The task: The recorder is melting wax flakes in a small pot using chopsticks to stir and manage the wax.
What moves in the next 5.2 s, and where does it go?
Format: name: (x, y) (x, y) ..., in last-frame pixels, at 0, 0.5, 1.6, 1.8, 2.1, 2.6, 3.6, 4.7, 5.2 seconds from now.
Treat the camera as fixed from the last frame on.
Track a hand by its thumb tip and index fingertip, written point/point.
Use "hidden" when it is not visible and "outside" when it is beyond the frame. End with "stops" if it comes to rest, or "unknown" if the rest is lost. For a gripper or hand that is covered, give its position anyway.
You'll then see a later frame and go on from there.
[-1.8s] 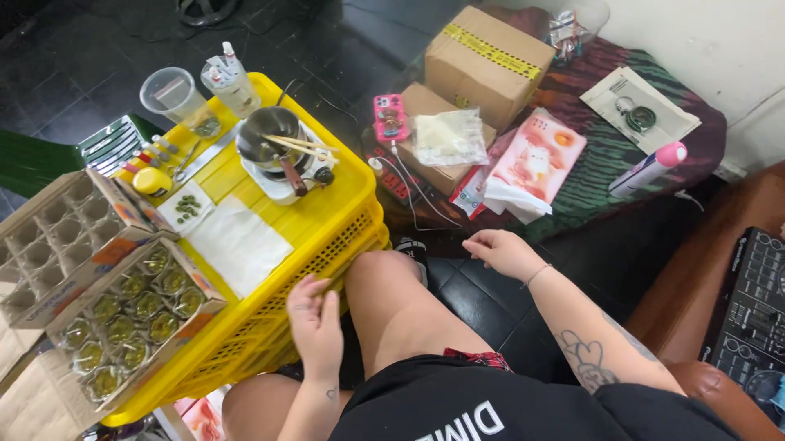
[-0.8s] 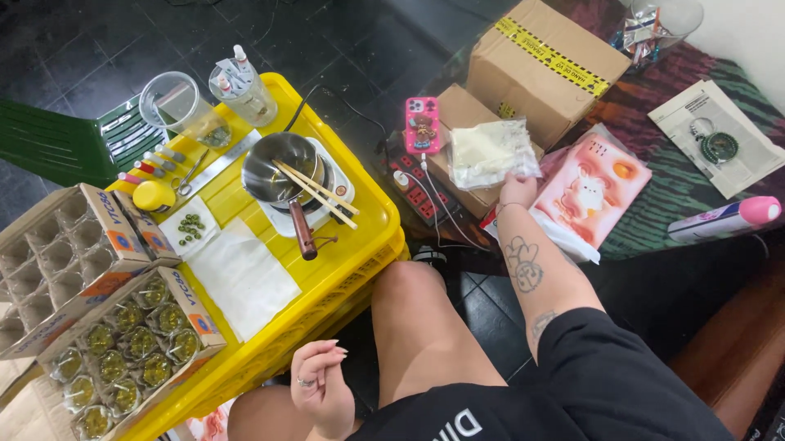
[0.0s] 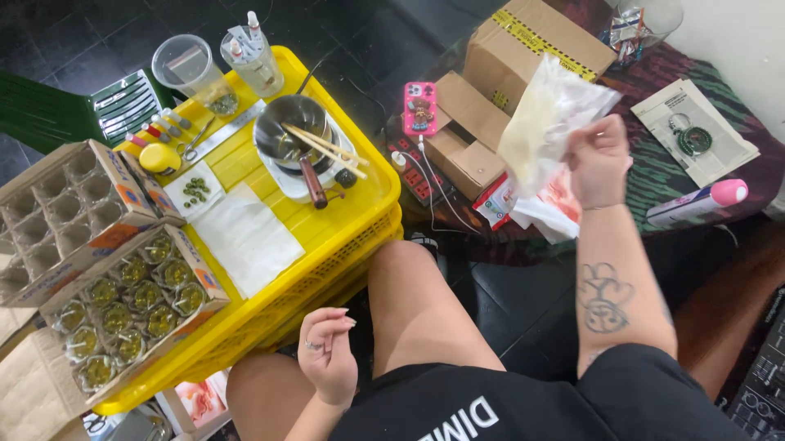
clear plastic bag of wax flakes: (549, 123) (536, 278) (243, 311) (232, 305) (203, 276) (197, 211) (172, 212) (134, 277) (124, 287)
pair of wooden chopsticks: (325, 148) (325, 148) (325, 148) (325, 148) (325, 148) (325, 148) (325, 148) (332, 107) (337, 81)
left hand: (344, 326)/(344, 325) (439, 335)/(451, 305) (236, 376)/(230, 338) (227, 379)/(215, 342) (206, 364)/(182, 313) (196, 277)/(185, 250) (150, 277)/(168, 242) (109, 351)/(129, 297) (100, 369)/(116, 315)
right hand: (573, 130)/(589, 134) (628, 176)/(662, 185) (316, 362)/(296, 299) (286, 346)/(274, 300) (261, 311)/(256, 274) (207, 279)/(202, 245) (228, 297)/(211, 271) (347, 108)/(344, 99) (375, 55)/(372, 45)

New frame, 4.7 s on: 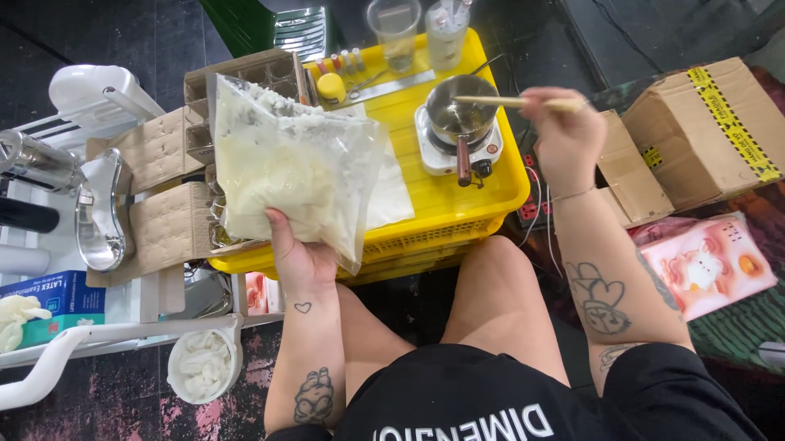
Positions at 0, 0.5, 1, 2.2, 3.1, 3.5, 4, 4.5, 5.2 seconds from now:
clear plastic bag of wax flakes: (294, 169) (284, 174) (246, 195) (306, 166) (398, 46) (414, 47) (424, 50) (433, 29) (432, 32)
pair of wooden chopsticks: (515, 102) (548, 83) (370, 164) hidden (355, 101) stops
left hand: (268, 214)/(287, 182) (257, 224)/(273, 191) (225, 253)/(240, 216) (275, 211)/(285, 182) (407, 65)/(388, 27) (419, 54)/(399, 10) (423, 43)/(406, 12) (410, 28)/outside (413, 27)/(398, 7)
right hand: (527, 108)/(529, 99) (597, 74)/(599, 64) (384, 188)/(362, 181) (411, 246)/(401, 229) (407, 73)/outside (422, 69)/(430, 23) (418, 57)/(421, 26) (431, 36)/(433, 4) (439, 30)/outside

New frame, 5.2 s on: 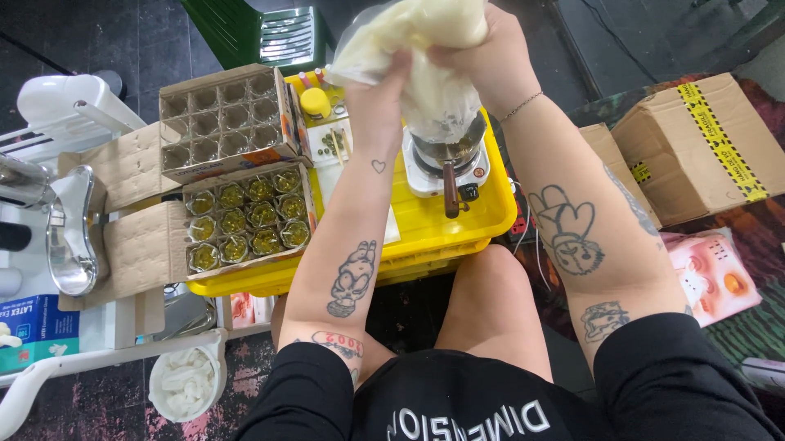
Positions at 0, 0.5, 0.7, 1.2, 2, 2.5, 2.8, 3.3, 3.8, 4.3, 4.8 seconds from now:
clear plastic bag of wax flakes: (423, 59) (428, 60) (425, 62) (426, 64) (431, 73) (433, 79) stops
left hand: (403, 54)/(388, 31) (432, 59)/(410, 33) (429, 64)/(410, 38) (421, 62)/(416, 45) (417, 70)/(407, 53) (429, 83)/(420, 49) (419, 71)/(419, 56) (431, 86)/(426, 57) (428, 81)/(419, 51) (430, 86)/(425, 56) (422, 84)/(426, 55)
right hand: (430, 58)/(436, 23) (431, 47)/(440, 20) (431, 56)/(440, 25) (439, 63)/(436, 39) (448, 52)/(444, 47) (447, 66)/(443, 61) (445, 68)/(445, 59) (445, 64)/(445, 59) (446, 63)/(448, 56) (446, 76)/(451, 67) (430, 76)/(433, 65)

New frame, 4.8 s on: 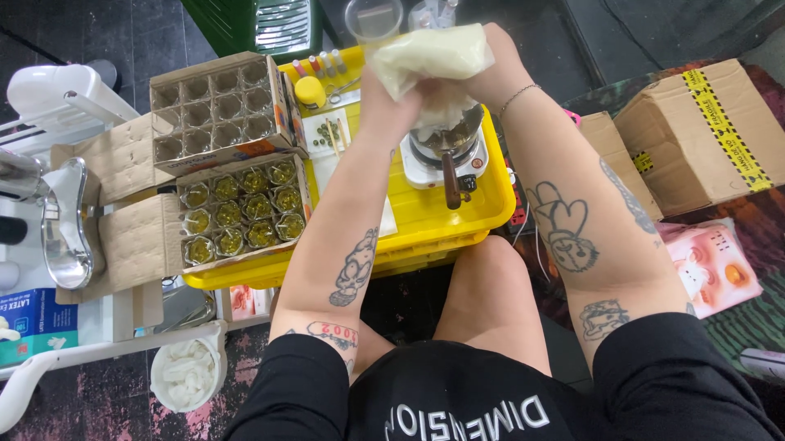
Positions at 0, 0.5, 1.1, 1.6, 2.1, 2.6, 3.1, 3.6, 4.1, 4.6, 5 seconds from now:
clear plastic bag of wax flakes: (434, 74) (429, 78) (435, 71) (442, 67) (446, 60) (440, 65) (434, 71) (411, 77) (393, 77) (385, 66) (399, 70)
left hand: (423, 74)/(427, 44) (428, 76)/(421, 50) (421, 88)/(415, 69) (425, 88)/(413, 75) (429, 76)/(419, 54) (440, 94)/(419, 72) (438, 83)/(409, 50) (403, 73)/(387, 51) (377, 71)/(362, 49) (357, 68)/(354, 44) (357, 66)/(358, 45)
right hand: (431, 66)/(434, 55) (437, 83)/(435, 62) (434, 78)/(448, 57) (443, 81)/(434, 56) (441, 67)/(439, 39) (438, 77)/(442, 55) (436, 72)/(436, 57) (429, 80)/(430, 53) (427, 86)/(437, 59) (428, 83)/(437, 71) (490, 123)/(520, 59)

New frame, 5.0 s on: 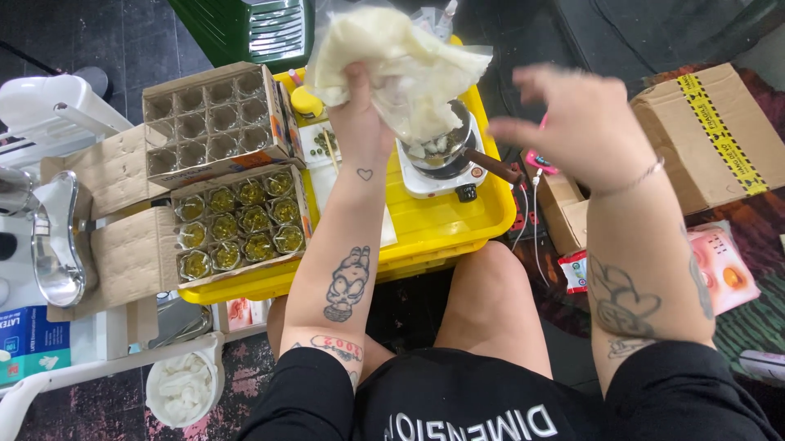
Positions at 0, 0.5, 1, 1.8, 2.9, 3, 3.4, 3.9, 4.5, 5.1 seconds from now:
clear plastic bag of wax flakes: (395, 71) (388, 71) (385, 71) (387, 68) (379, 83) (377, 82) (383, 85) (394, 87) (392, 81) (390, 81)
small steel pot with wooden handle: (435, 140) (438, 139) (442, 134) (459, 126) stops
left hand: (352, 69)/(353, 46) (344, 73)/(345, 51) (340, 76)/(353, 65) (343, 75)/(357, 58) (351, 109)/(363, 87) (353, 119)/(360, 92) (353, 118)/(363, 96) (359, 114)/(349, 93) (352, 101)/(344, 82) (351, 102)/(338, 81)
right hand: (487, 126)/(517, 59) (483, 173)/(508, 181) (492, 169)/(503, 169) (608, 158)/(565, 141) (407, 130)/(401, 138) (406, 134)/(400, 135) (412, 123)/(387, 119) (412, 124)/(389, 116) (419, 124)/(405, 128) (426, 126)/(420, 132)

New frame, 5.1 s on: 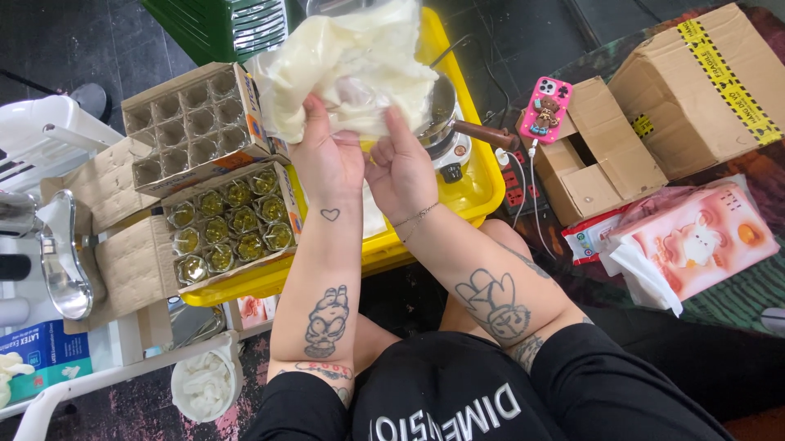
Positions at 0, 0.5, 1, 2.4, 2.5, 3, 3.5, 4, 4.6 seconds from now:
clear plastic bag of wax flakes: (348, 71) (344, 70) (346, 71) (341, 68) (341, 68) (341, 68) (344, 66) (338, 66) (341, 90)
left hand: (311, 99)/(296, 78) (308, 99)/(294, 77) (311, 97)/(296, 76) (306, 94)/(291, 73) (305, 94)/(288, 74) (302, 92)/(288, 70) (308, 93)/(290, 70) (295, 88)/(290, 67) (321, 124)/(346, 98)
right hand: (393, 113)/(388, 120) (398, 108)/(392, 112) (403, 110)/(392, 117) (408, 102)/(401, 109) (409, 103)/(401, 108) (413, 99)/(405, 106) (416, 101)/(408, 108) (404, 107)/(391, 118) (346, 152)/(350, 131)

